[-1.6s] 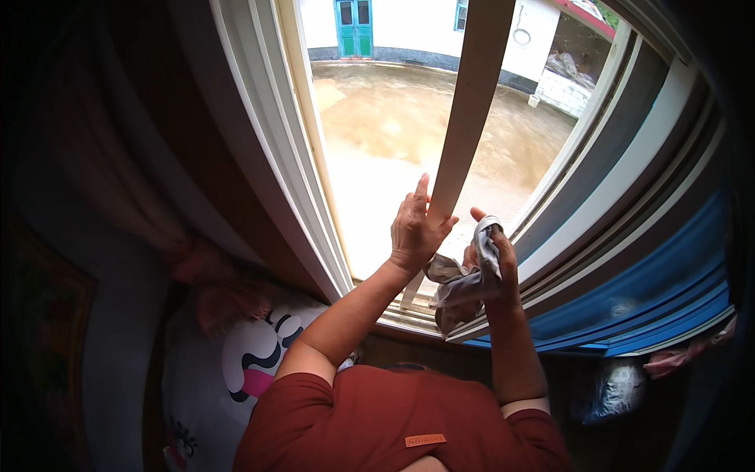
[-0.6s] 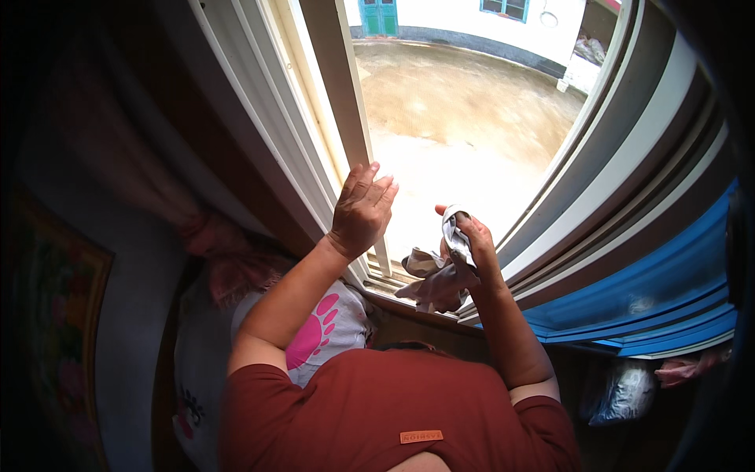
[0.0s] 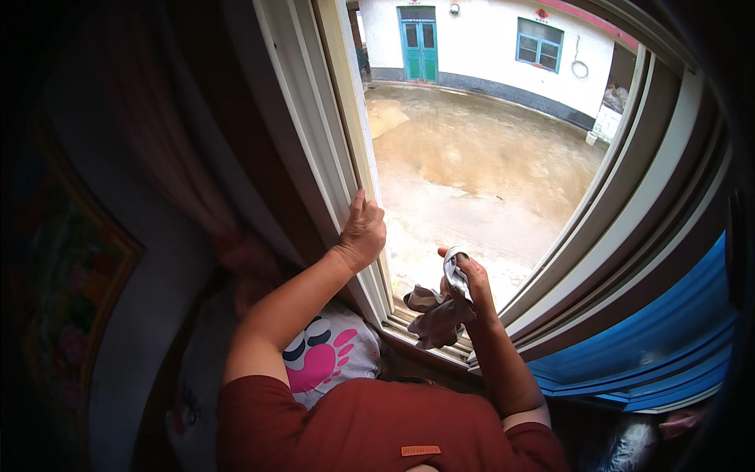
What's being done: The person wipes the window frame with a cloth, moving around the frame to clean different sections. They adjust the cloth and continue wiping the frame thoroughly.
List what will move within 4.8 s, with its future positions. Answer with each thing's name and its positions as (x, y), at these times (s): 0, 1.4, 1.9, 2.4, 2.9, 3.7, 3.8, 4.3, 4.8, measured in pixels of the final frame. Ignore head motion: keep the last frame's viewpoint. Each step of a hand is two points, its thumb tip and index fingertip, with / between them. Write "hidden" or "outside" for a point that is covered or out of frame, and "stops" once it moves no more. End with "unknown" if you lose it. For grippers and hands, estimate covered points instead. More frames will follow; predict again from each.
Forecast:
grey-white cleaning cloth: (446, 302) (391, 285) (313, 12) (351, 204) (344, 194) (308, 93) (341, 178) (345, 218) (200, 73)
sliding window screen with beige edge bar: (352, 147) (282, 129) stops
left hand: (378, 228)/(373, 221) (366, 289)/(381, 269) (301, 281)/(308, 267) (304, 274)/(308, 264) (290, 285)/(293, 275) (294, 275)/(300, 265) (300, 272)/(307, 262) (328, 273)/(341, 228) (230, 102)/(203, 88)
right hand: (456, 256)/(441, 253) (397, 302)/(394, 278) (315, 50)/(310, 24) (362, 207)/(366, 158) (352, 193)/(350, 148) (318, 130)/(311, 103) (347, 197)/(340, 177) (342, 244)/(343, 207) (371, 271)/(362, 241)

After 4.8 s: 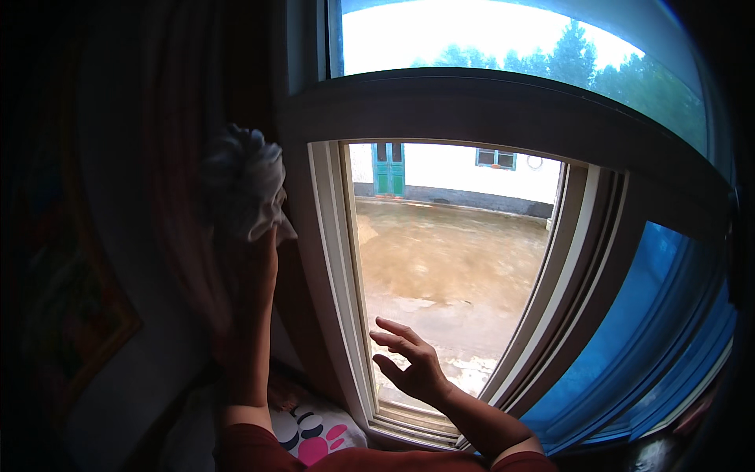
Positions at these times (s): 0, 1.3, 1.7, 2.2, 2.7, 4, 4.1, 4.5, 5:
grey-white cleaning cloth: (245, 183) (472, 102) (586, 192) (587, 244) (568, 278) (577, 225) (575, 252) (561, 300) (570, 287)
left hand: (268, 216)/(245, 197) (513, 153)/(496, 96) (603, 242)/(602, 187) (594, 272)/(592, 243) (580, 306)/(575, 277) (587, 265)/(590, 253) (581, 294)/(586, 279) (562, 335)/(568, 312) (571, 333)/(575, 291)
right hand: (376, 360)/(372, 336) (570, 350)/(577, 340) (604, 298)/(615, 276) (599, 302)/(620, 275) (596, 302)/(621, 275) (591, 300)/(613, 274) (593, 306)/(617, 280) (595, 321)/(620, 295) (591, 326)/(621, 301)

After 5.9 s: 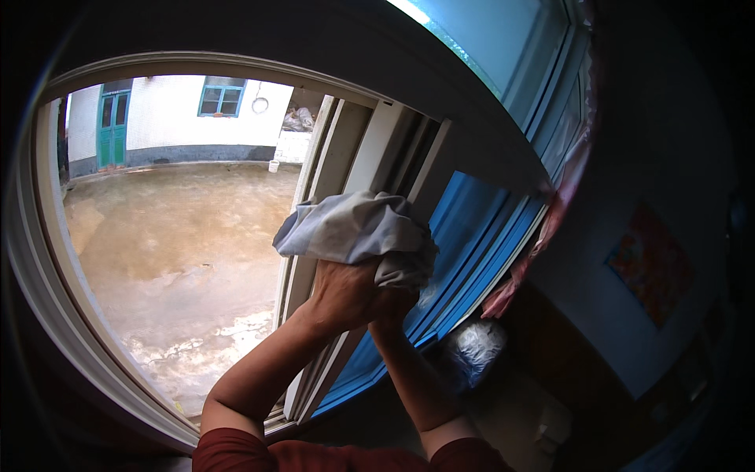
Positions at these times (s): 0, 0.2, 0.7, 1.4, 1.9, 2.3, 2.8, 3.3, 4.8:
grey-white cleaning cloth: (363, 234) (368, 188) (344, 288) (331, 326) (338, 298) (318, 318) (301, 369) (310, 344) (370, 189)
left hand: (409, 272)/(408, 223) (422, 237)/(424, 178) (374, 316)/(377, 280) (365, 340)/(364, 312) (376, 329)/(370, 292) (348, 332)/(340, 307) (317, 378)/(313, 364) (330, 353)/(323, 339) (367, 192)/(372, 192)
right hand: (378, 269)/(403, 245) (383, 266)/(405, 238) (371, 280)/(405, 251) (370, 332)/(381, 308) (380, 338)/(379, 319) (383, 330)/(400, 292) (365, 328)/(385, 296) (365, 326)/(384, 294) (357, 329)/(376, 299)

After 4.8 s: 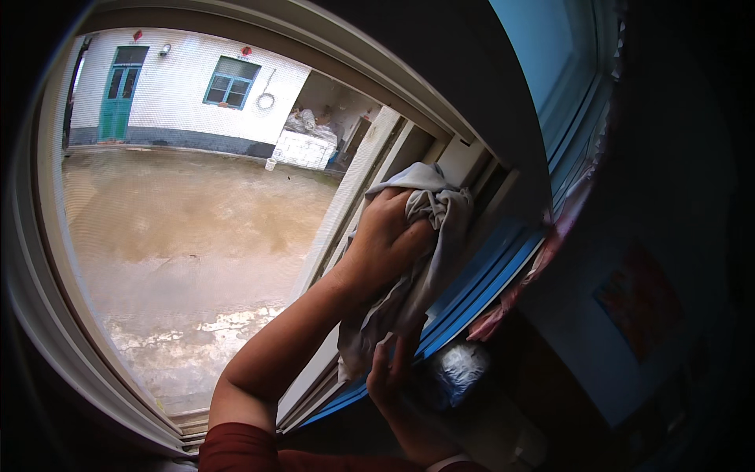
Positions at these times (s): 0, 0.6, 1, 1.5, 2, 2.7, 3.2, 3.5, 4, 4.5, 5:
grey-white cleaning cloth: (432, 215) (354, 245) (383, 222) (403, 170) (393, 184) (324, 290) (167, 354) (142, 368) (321, 314) (310, 368) (330, 332)
left hand: (431, 218)/(431, 218) (366, 250)/(348, 217) (390, 254)/(390, 224) (402, 191)/(406, 178) (393, 204)/(400, 186) (320, 303)/(320, 280) (144, 340)/(104, 315) (113, 343)/(91, 318) (310, 318)/(307, 288) (316, 368)/(314, 350) (368, 344)/(372, 323)
right hand: (383, 348)/(405, 320) (389, 349)/(410, 323) (386, 349)/(412, 321) (386, 350)/(408, 321) (384, 348)/(406, 323) (396, 342)/(417, 318) (398, 341)/(417, 318) (390, 343)/(410, 317) (385, 346)/(412, 318) (392, 346)/(416, 318) (394, 348)/(409, 320)

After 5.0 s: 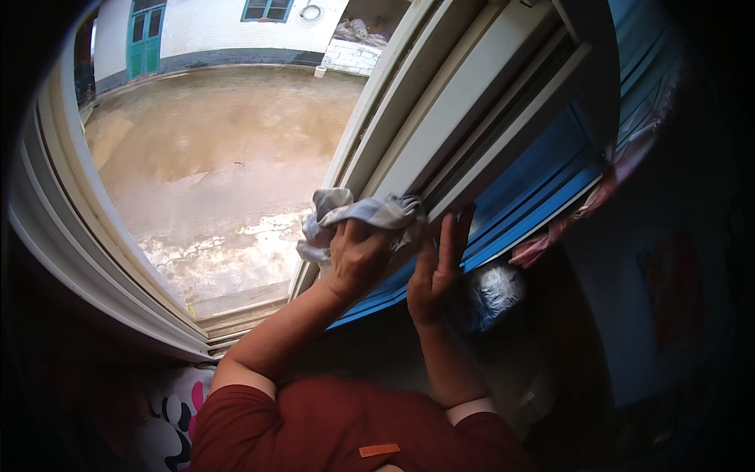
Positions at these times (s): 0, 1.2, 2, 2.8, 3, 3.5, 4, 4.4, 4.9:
grey-white cleaning cloth: (359, 217) outside (470, 80) (398, 199) (431, 146) (372, 251) (349, 282) (361, 278) (378, 262)
left hand: (400, 236)/(406, 210) (522, 65)/(520, 38) (488, 110)/(494, 87) (414, 216)/(415, 186) (448, 184)/(449, 150) (370, 241)/(378, 226) (332, 239)/(363, 242) (308, 239)/(340, 237) (279, 245)/(295, 233)
right hand: (429, 243)/(448, 212) (422, 235)/(433, 202) (424, 234)/(435, 203) (441, 241)/(462, 209) (439, 238)/(458, 209) (451, 240)/(458, 216) (375, 318)/(361, 291) (471, 285)/(446, 278) (498, 271)/(477, 258)

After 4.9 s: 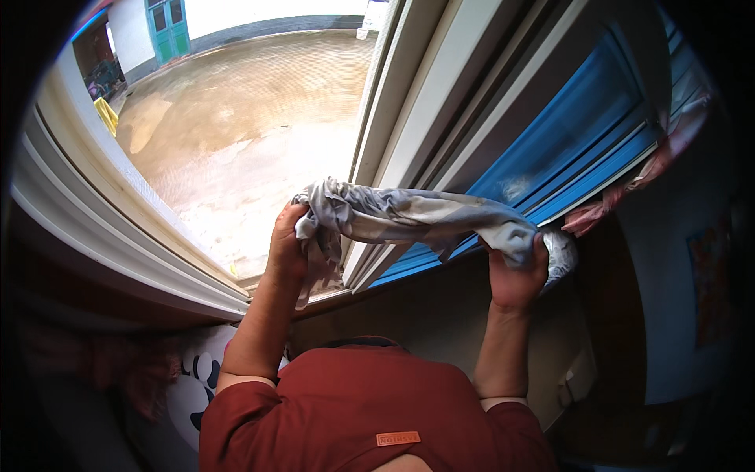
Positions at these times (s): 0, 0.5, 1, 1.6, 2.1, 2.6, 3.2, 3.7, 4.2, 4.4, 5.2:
grey-white cleaning cloth: (407, 219) (377, 232) (343, 236) (435, 135) (493, 55) (505, 35) (422, 171) (497, 132) (608, 2) (654, 44) outside
left hand: (304, 203)/(321, 190) (342, 228)/(363, 187) (333, 217)/(331, 180) (431, 153)/(447, 130) (482, 80)/(502, 50) (505, 61)/(522, 36) (426, 177)/(432, 141) (415, 142)/(415, 90) (431, 147)/(440, 103) (429, 146)/(436, 103) (415, 146)/(402, 93)
right hand: (541, 236)/(518, 219) (425, 244)/(399, 207) (508, 215)/(477, 225) (533, 212)/(517, 248) (510, 195)/(496, 226) (478, 192)/(468, 219) (423, 227)/(453, 190) (481, 148)/(516, 124) (608, 29)/(623, 19) (622, 43)/(630, 35) (602, 20)/(619, 10)

